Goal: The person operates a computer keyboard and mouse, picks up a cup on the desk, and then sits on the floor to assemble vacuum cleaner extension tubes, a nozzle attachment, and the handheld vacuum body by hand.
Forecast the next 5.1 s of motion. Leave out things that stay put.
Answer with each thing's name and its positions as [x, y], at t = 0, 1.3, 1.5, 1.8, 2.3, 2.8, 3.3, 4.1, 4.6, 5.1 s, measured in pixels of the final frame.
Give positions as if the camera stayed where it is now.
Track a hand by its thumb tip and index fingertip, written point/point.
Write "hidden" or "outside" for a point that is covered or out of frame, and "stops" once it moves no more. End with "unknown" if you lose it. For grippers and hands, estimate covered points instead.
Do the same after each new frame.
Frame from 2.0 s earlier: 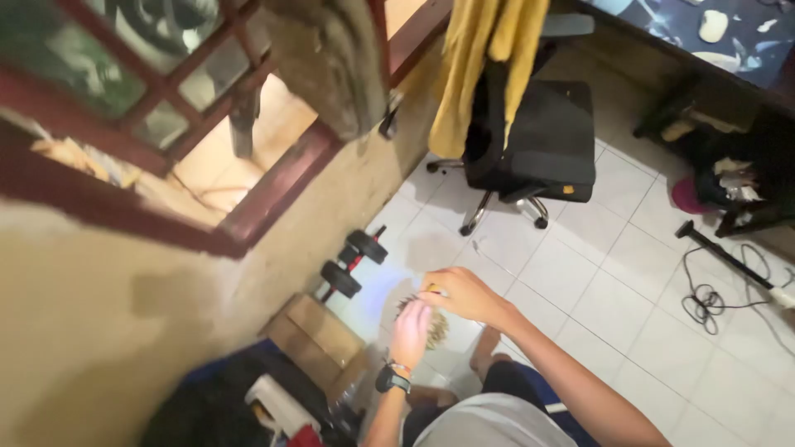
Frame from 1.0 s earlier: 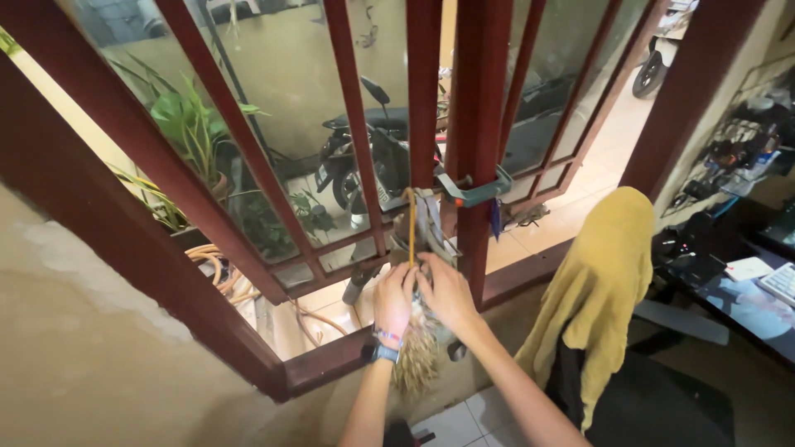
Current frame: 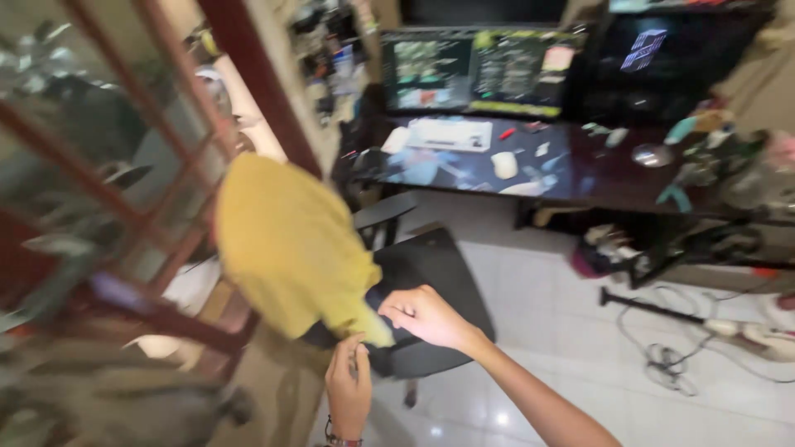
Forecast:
white computer mouse: [504, 164] [504, 164] [492, 145] [491, 145] [492, 139] [493, 134] [493, 138] stops
white and blue keyboard: [448, 134] [448, 134] [448, 134] [448, 134] [448, 134] [448, 134] [438, 144] [440, 152] stops
left hand: [362, 350]/[362, 339] [461, 212]/[456, 202] [456, 199]/[450, 186] [462, 192]/[445, 180] [463, 184]/[450, 173] [438, 174]/[428, 161] [413, 159]/[391, 154] [415, 166]/[406, 149] [435, 172]/[422, 154] [429, 186]/[408, 173]
right hand: [390, 312]/[386, 311] [489, 186]/[496, 168] [485, 174]/[492, 154] [485, 172]/[490, 155] [487, 167]/[489, 152] [488, 164]/[490, 145] [491, 166]/[496, 150] stops

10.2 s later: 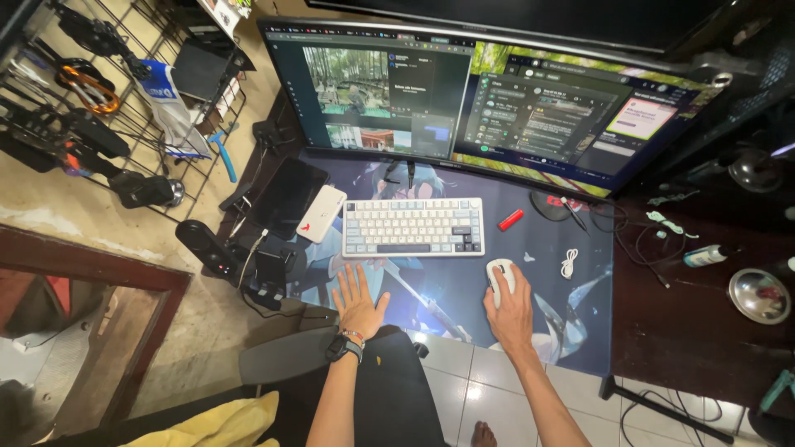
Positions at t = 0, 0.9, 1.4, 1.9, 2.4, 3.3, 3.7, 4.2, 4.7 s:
left hand: [388, 296]/[357, 266] [388, 295]/[358, 265] [388, 294]/[357, 264] [388, 294]/[357, 263] [386, 297]/[355, 267] [358, 258]/[367, 238] [364, 254]/[370, 235] [377, 258]/[378, 235] [383, 261]/[385, 239]

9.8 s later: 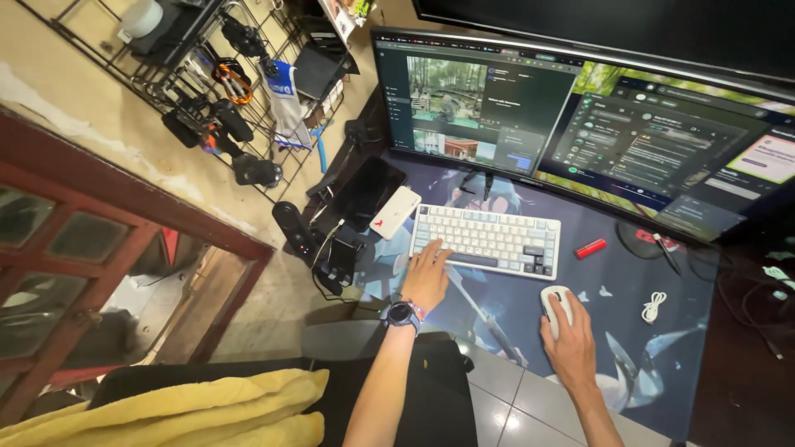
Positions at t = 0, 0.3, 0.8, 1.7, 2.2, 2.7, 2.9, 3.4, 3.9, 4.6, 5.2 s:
white computer mouse: [556, 310] [559, 309] [559, 303] [556, 301] [548, 312] [548, 312] [550, 306] [564, 311] [563, 312] [570, 314] [573, 314]
left hand: [444, 274]/[449, 251] [445, 273]/[450, 250] [442, 275]/[447, 252] [444, 270]/[446, 247] [452, 264]/[441, 238] [453, 268]/[444, 241] [450, 285]/[446, 258] [474, 335]/[458, 294] [475, 333]/[458, 291] [441, 275]/[448, 243] [435, 280]/[441, 247]
right hand: [543, 320]/[552, 297] [546, 318]/[554, 295] [545, 316]/[554, 289] [540, 318]/[561, 288] [473, 282]/[473, 261] [486, 295]/[488, 271] [534, 308]/[546, 284] [546, 320]/[561, 294] [548, 321]/[560, 295] [553, 322]/[566, 299] [556, 322]/[568, 300]

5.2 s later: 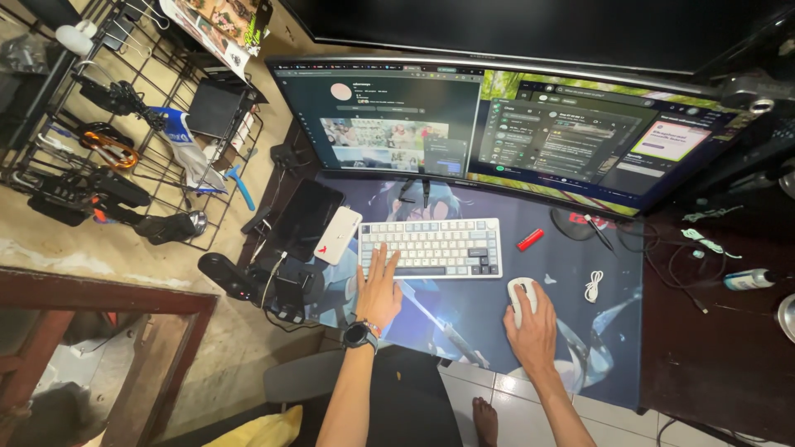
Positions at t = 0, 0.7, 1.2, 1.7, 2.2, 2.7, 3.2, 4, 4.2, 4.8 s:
left hand: [395, 286]/[396, 254] [398, 296]/[407, 264] [398, 294]/[407, 262] [399, 294]/[407, 263] [399, 298]/[406, 265] [396, 299]/[404, 264] [396, 296]/[406, 266] [421, 331]/[409, 295] [439, 342]/[414, 301] [444, 352]/[414, 299]

